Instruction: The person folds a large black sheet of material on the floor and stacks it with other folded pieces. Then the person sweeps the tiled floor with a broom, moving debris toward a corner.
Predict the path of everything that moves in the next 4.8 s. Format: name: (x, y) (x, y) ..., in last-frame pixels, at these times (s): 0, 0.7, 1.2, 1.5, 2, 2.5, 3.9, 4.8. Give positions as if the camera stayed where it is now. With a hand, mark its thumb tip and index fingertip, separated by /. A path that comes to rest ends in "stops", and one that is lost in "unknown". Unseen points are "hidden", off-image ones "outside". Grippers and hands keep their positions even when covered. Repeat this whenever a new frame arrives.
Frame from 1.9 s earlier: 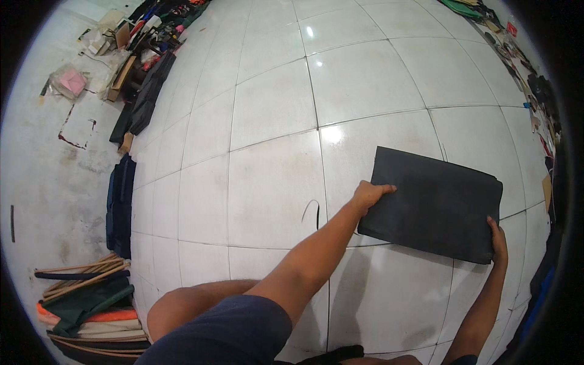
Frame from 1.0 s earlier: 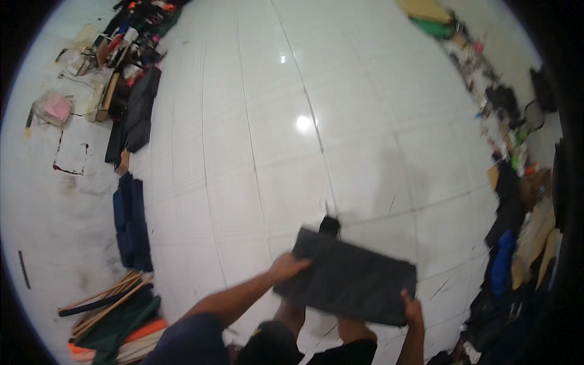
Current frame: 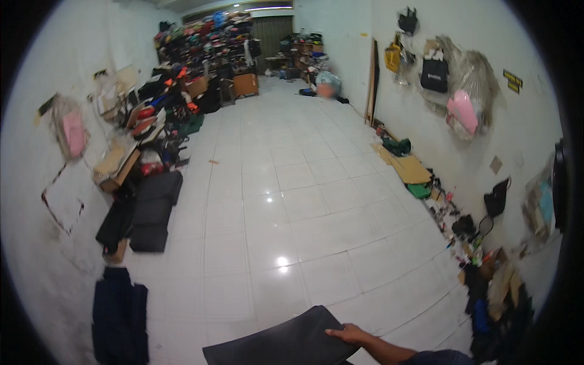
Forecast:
folded black sheet: (283, 345) (147, 246) (128, 213) (130, 211) (144, 230) (144, 229) hidden hidden
left hand: outside (134, 274)/(135, 278) (115, 231)/(114, 234) (119, 224)/(118, 227) (127, 242)/(124, 241) (118, 249)/(119, 252) (223, 146)/(220, 149) (259, 137)/(258, 139)
right hand: (327, 332)/(337, 335) (183, 235)/(200, 240) (156, 216)/(167, 224) (153, 218)/(160, 224) (161, 239)/(168, 246) (150, 256)/(158, 261) (208, 216)/(205, 222) (330, 141)/(330, 145)

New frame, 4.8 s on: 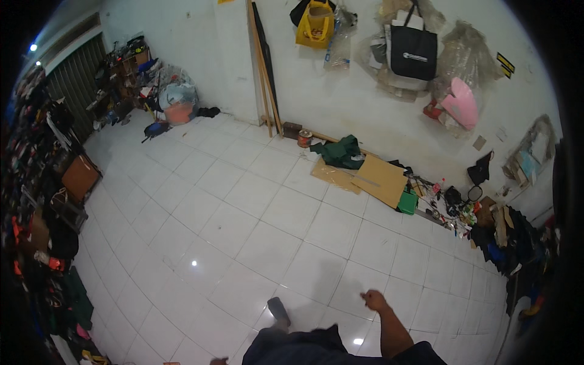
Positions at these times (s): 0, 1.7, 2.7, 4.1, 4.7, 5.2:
broom with blue head and wooden handle: hidden (154, 84) (149, 91) (148, 124) (203, 145) (274, 183)
left hand: (227, 355)/(227, 355) (167, 160)/(169, 169) (151, 121)/(153, 124) (196, 118)/(202, 123) (238, 126)/(237, 127) (335, 135)/(335, 138)
right hand: (361, 295)/(367, 301) (213, 115)/(213, 116) (161, 101)/(161, 101) (154, 137)/(155, 136) (190, 179)/(191, 180) (241, 199)/(240, 205)

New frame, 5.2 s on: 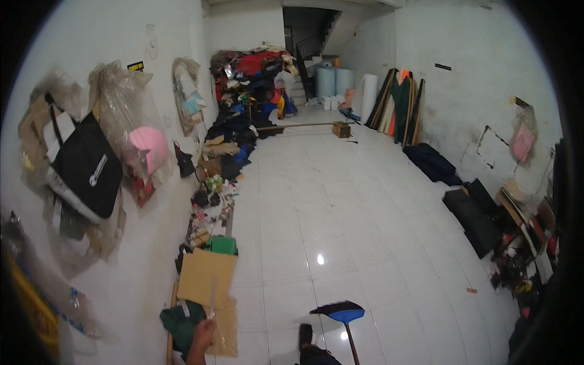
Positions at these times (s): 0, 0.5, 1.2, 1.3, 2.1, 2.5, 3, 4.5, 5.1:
broom with blue head and wooden handle: (352, 345) (303, 189) (277, 138) (274, 133) (255, 119) (276, 140) (265, 113) (282, 117) (283, 110)
left hand: (212, 327)/(214, 327) (223, 309)/(222, 315) (224, 197)/(224, 202) (225, 199)/(225, 203) (225, 144)/(224, 146) (223, 145)/(222, 148) (230, 135)/(230, 138) (245, 118)/(244, 120) (255, 115)/(253, 116)
right hand: outside (324, 235)/(321, 240) (293, 170)/(295, 174) (290, 165)/(292, 169) (260, 143)/(261, 145) (282, 152)/(284, 155) (266, 133)/(269, 136) (279, 130)/(281, 132) (276, 127)/(277, 128)

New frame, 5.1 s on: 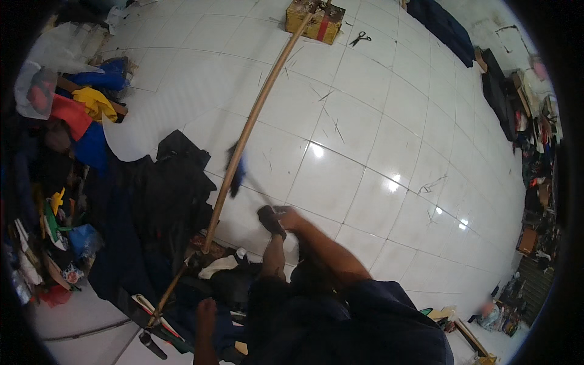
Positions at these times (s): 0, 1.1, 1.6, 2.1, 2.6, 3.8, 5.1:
broom with blue head and wooden handle: (276, 208) (404, 183) (283, 144) (418, 146) (399, 185) (424, 123) (431, 104)
left hand: (214, 303)/(212, 303) (259, 258)/(255, 260) (238, 238)/(232, 240) (233, 215)/(231, 217) (239, 175)/(238, 179) (269, 126)/(267, 132) (336, 62)/(330, 68)
right hand: (278, 228)/(274, 221) (406, 198)/(402, 189) (292, 154)/(291, 152) (413, 153)/(414, 149) (394, 191)/(393, 189) (421, 126)/(420, 126) (435, 116)/(429, 114)

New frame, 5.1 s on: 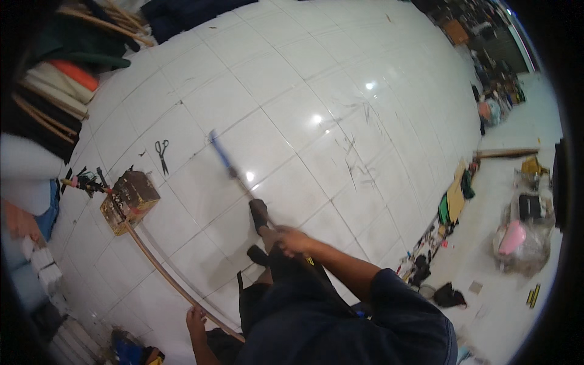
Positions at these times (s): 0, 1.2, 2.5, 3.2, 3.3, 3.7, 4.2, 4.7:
broom with blue head and wooden handle: (265, 217) (384, 231) (388, 302) (434, 212) (431, 228) (416, 276) (444, 242) (458, 193)
left hand: (198, 308)/(201, 310) (261, 313)/(258, 312) (309, 243)/(300, 243) (381, 228)/(371, 224) (388, 220)/(378, 217) (386, 208)/(375, 207) (432, 196)/(423, 194) (438, 208)/(429, 206)
right hand: (279, 238)/(274, 226) (385, 242)/(384, 241) (387, 305)/(385, 308) (431, 217)/(430, 218) (428, 236)/(426, 236) (414, 274)/(413, 275) (444, 246)/(440, 244) (455, 197)/(454, 198)

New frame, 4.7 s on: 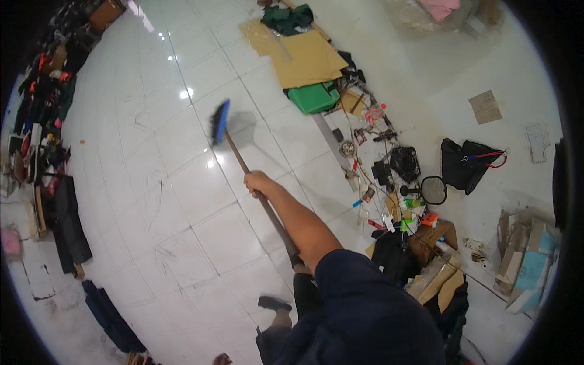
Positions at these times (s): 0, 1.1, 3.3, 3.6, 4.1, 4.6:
broom with blue head and wooden handle: (245, 170) (339, 232) (174, 250) (151, 241) (209, 359) (132, 262)
left hand: (224, 356)/(224, 354) outside outside outside/(298, 361) outside/(278, 364) outside
right hand: (251, 185)/(252, 187) (344, 245)/(341, 247) (180, 250)/(183, 247) (158, 246)/(155, 234) (209, 359)/(213, 356) (139, 267)/(138, 260)

